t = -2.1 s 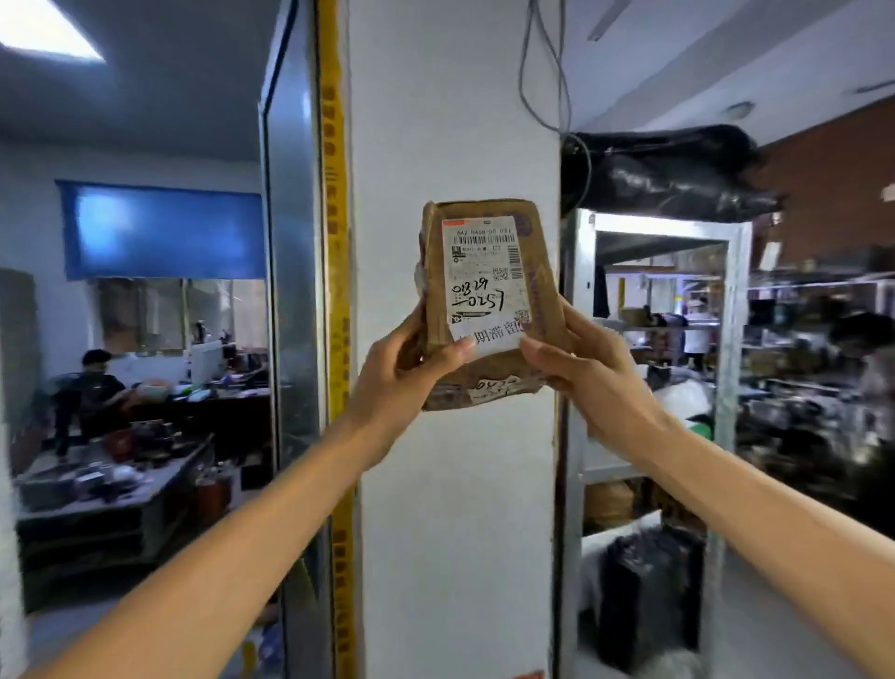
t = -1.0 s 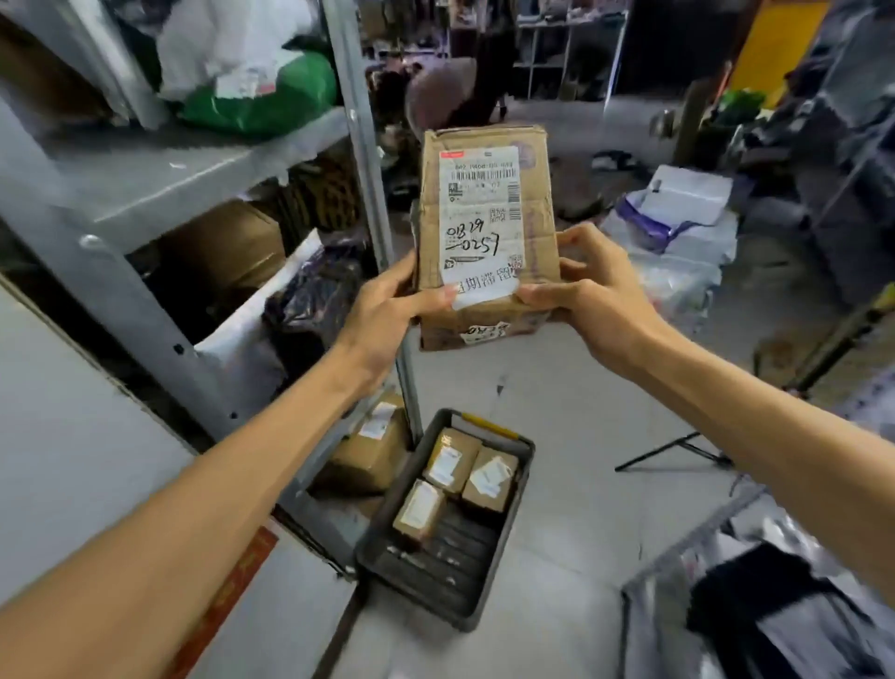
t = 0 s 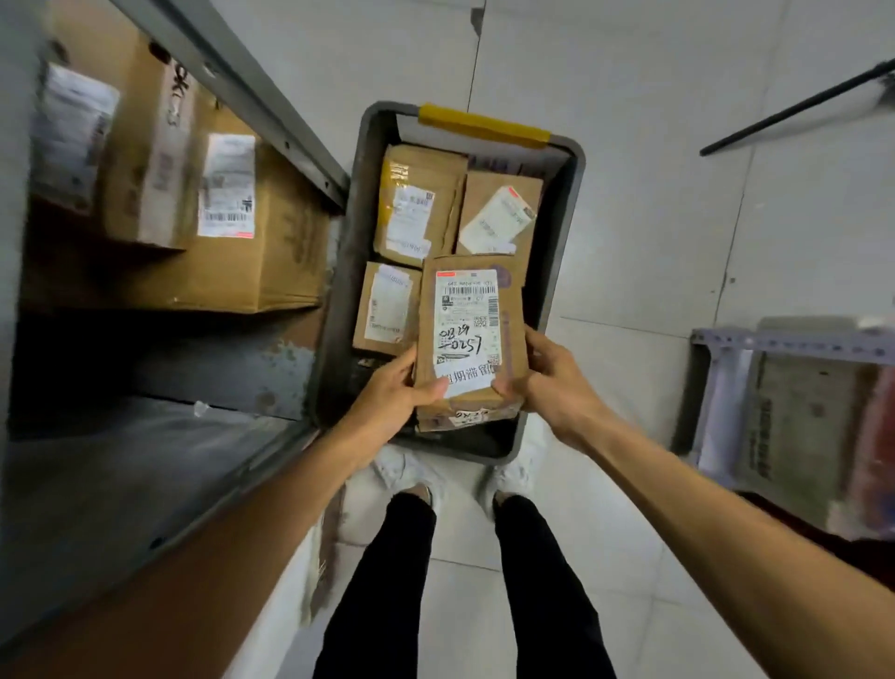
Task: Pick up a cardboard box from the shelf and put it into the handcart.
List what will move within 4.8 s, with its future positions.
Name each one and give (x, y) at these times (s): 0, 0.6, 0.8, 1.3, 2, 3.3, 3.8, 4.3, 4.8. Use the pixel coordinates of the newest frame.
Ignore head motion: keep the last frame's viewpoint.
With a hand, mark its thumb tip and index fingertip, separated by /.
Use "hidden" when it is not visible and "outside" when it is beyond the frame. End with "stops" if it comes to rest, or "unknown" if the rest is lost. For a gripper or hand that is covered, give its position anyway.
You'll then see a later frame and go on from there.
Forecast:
cardboard box with handwritten label: (471, 340) (452, 335) (453, 331) (444, 331) (423, 367) hidden hidden hidden hidden
left hand: (448, 388)/(447, 341) (439, 358)/(432, 328) (435, 360)/(431, 327) (419, 345)/(418, 330) (468, 268)/(436, 210) unknown
right hand: (496, 388)/(495, 323) (465, 363)/(469, 329) (463, 368)/(476, 330) (460, 335)/(461, 327) (547, 251)/(544, 205) unknown

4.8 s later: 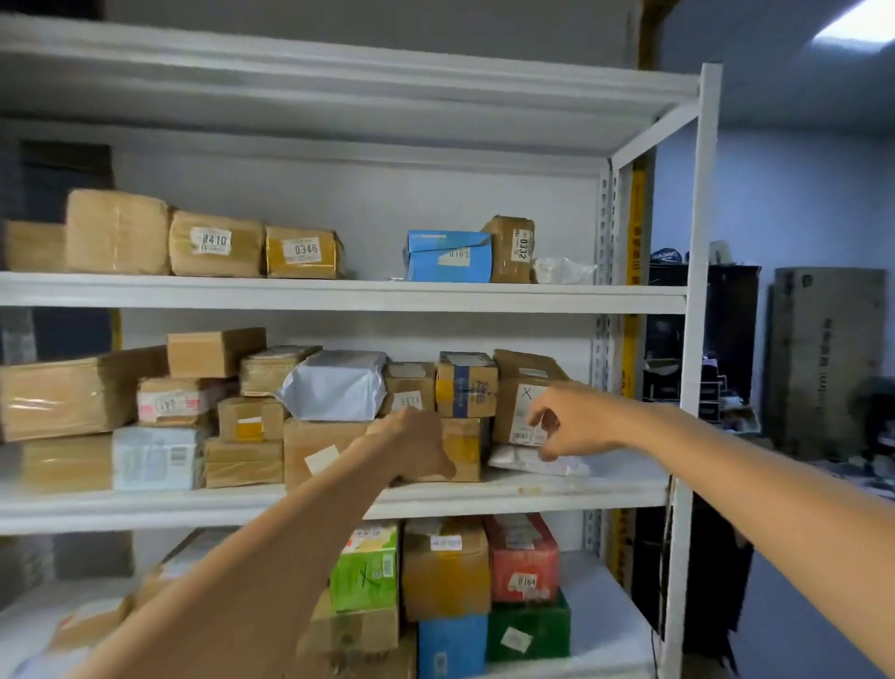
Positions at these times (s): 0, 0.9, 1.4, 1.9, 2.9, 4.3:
blue box labeled 0109: (449, 258) (449, 258) (448, 256) (438, 257) (439, 248) (390, 194)
left hand: (454, 468)/(436, 456) (420, 276)/(401, 242) (425, 274)/(412, 241) (412, 279)/(399, 237) (396, 284)/(388, 230) (341, 194)/(364, 197)
right hand: (538, 457)/(528, 425) (492, 271)/(496, 261) (478, 258)/(474, 243) (462, 216)/(470, 240) (462, 285)/(475, 242) (449, 197)/(443, 175)

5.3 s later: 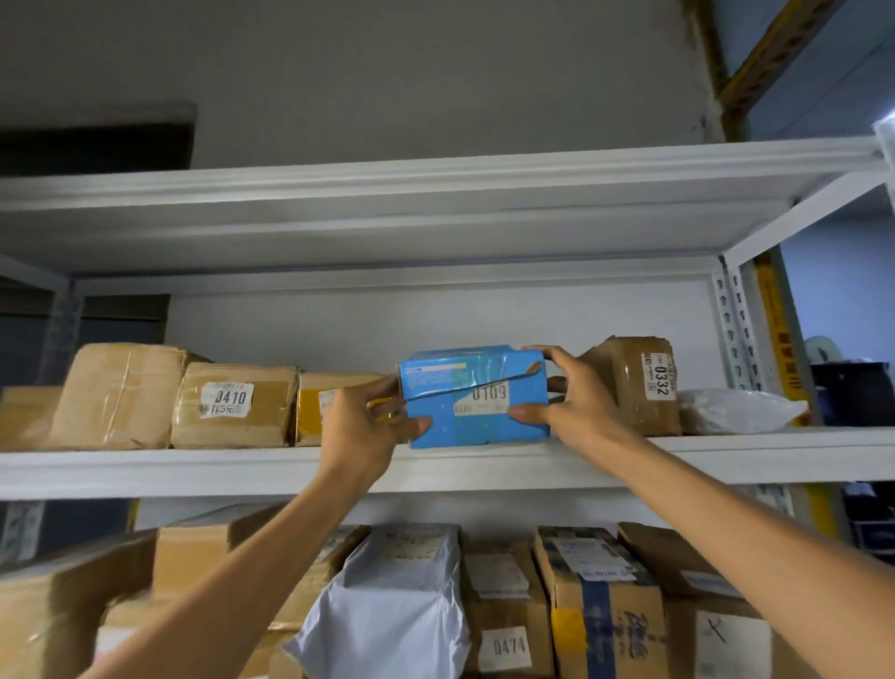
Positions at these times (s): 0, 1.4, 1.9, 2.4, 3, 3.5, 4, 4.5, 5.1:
blue box labeled 0109: (474, 398) (450, 403) (450, 403) (450, 403) (450, 403) (450, 403) (450, 403) hidden hidden
narrow cardboard box labeled 0332: (636, 385) (636, 385) (636, 385) (654, 384) (649, 378) (684, 387) (712, 399) outside hidden
left hand: (427, 422)/(417, 381) (614, 423)/(586, 382) (642, 400)/(597, 373) (629, 404)/(597, 355) (631, 394)/(577, 336) (670, 447)/(611, 349) (691, 514)/(651, 381) outside unknown
right hand: (507, 410)/(518, 356) (730, 427)/(724, 390) (694, 396)/(678, 359) (638, 392)/(640, 367) (642, 392)/(639, 354) (694, 391)/(698, 374) (731, 494)/(700, 369) outside unknown

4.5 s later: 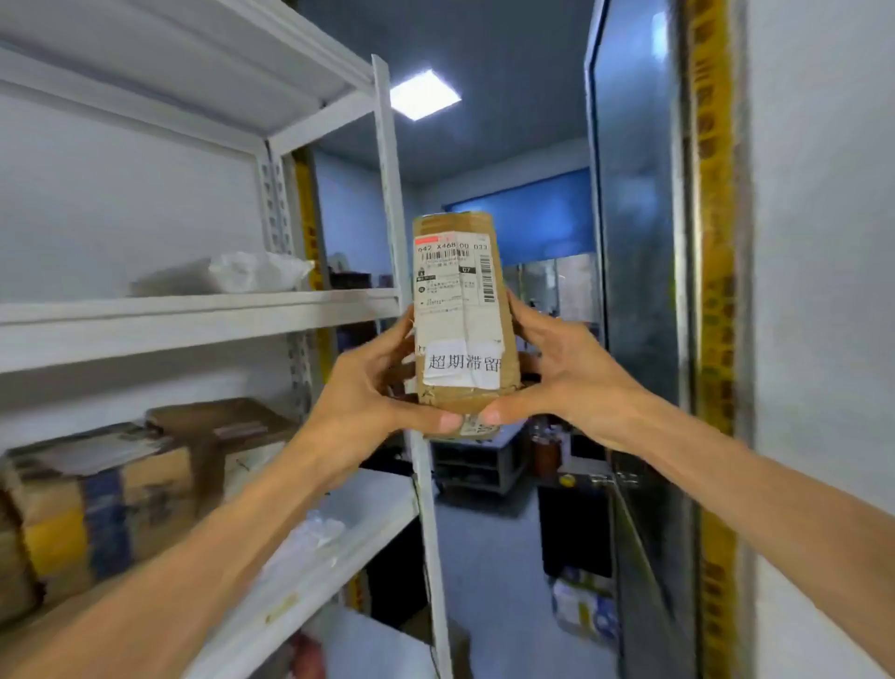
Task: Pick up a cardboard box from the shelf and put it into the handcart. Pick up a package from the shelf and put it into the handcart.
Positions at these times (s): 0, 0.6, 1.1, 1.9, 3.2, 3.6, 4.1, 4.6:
narrow cardboard box labeled 0332: (463, 325) outside hidden hidden hidden hidden hidden hidden
left hand: (452, 437)/(446, 319) outside unknown
right hand: (489, 426)/(479, 297) outside unknown

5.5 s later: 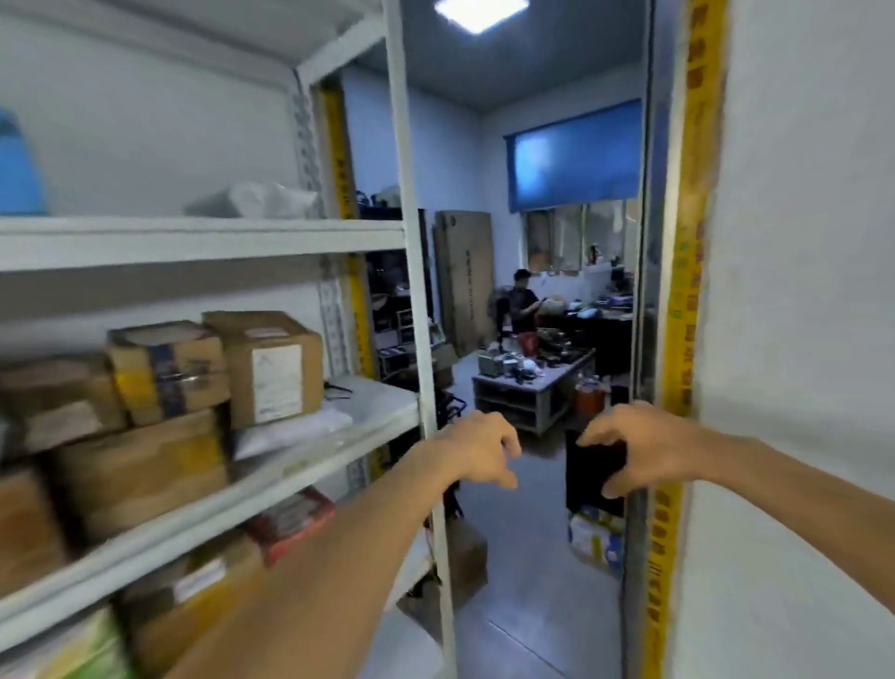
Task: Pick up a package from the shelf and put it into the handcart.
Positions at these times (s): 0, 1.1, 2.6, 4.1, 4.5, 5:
white bubble mailer: (263, 202) (263, 202) (253, 165) (286, 171) (295, 183) (256, 175)
left hand: (517, 485)/(516, 455) (266, 301)/(259, 284) (256, 187)/(208, 154) (269, 210)/(252, 130) (339, 217)/(285, 162) (240, 205)/(231, 173)
right hand: (599, 492)/(578, 438) (368, 325)/(340, 281) (269, 178)/(266, 151) (277, 178)/(257, 174) (288, 197)/(276, 187) (289, 196)/(285, 128)

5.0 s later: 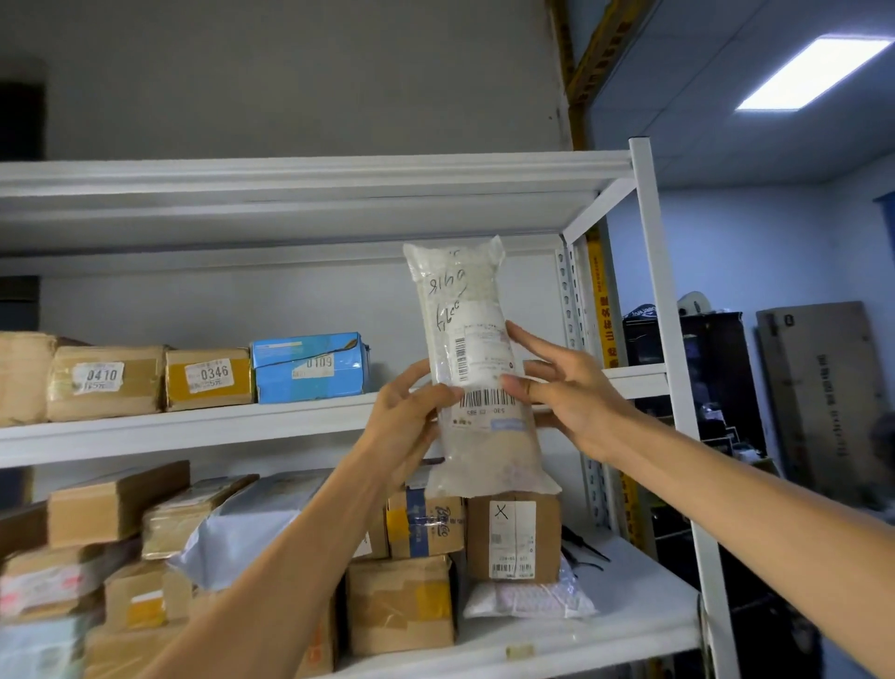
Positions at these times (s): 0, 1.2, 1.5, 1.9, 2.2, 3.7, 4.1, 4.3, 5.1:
white bubble mailer: (475, 368) (462, 364) (456, 366) (462, 364) (462, 364) hidden hidden hidden hidden
long taped cardboard box with faint red print: (17, 532) (17, 532) (17, 532) (17, 532) (17, 532) (17, 532) (17, 532) (17, 532) (20, 581)
left hand: (459, 397)/(460, 367) (460, 358)/(445, 349) (456, 362)/(443, 354) (444, 373)/(434, 359) (406, 444)/(401, 429) outside outside outside outside
right hand: (498, 386)/(503, 323) (462, 364)/(464, 358) (456, 369)/(459, 366) (484, 405)/(484, 347) (455, 473)/(468, 415) outside outside outside outside

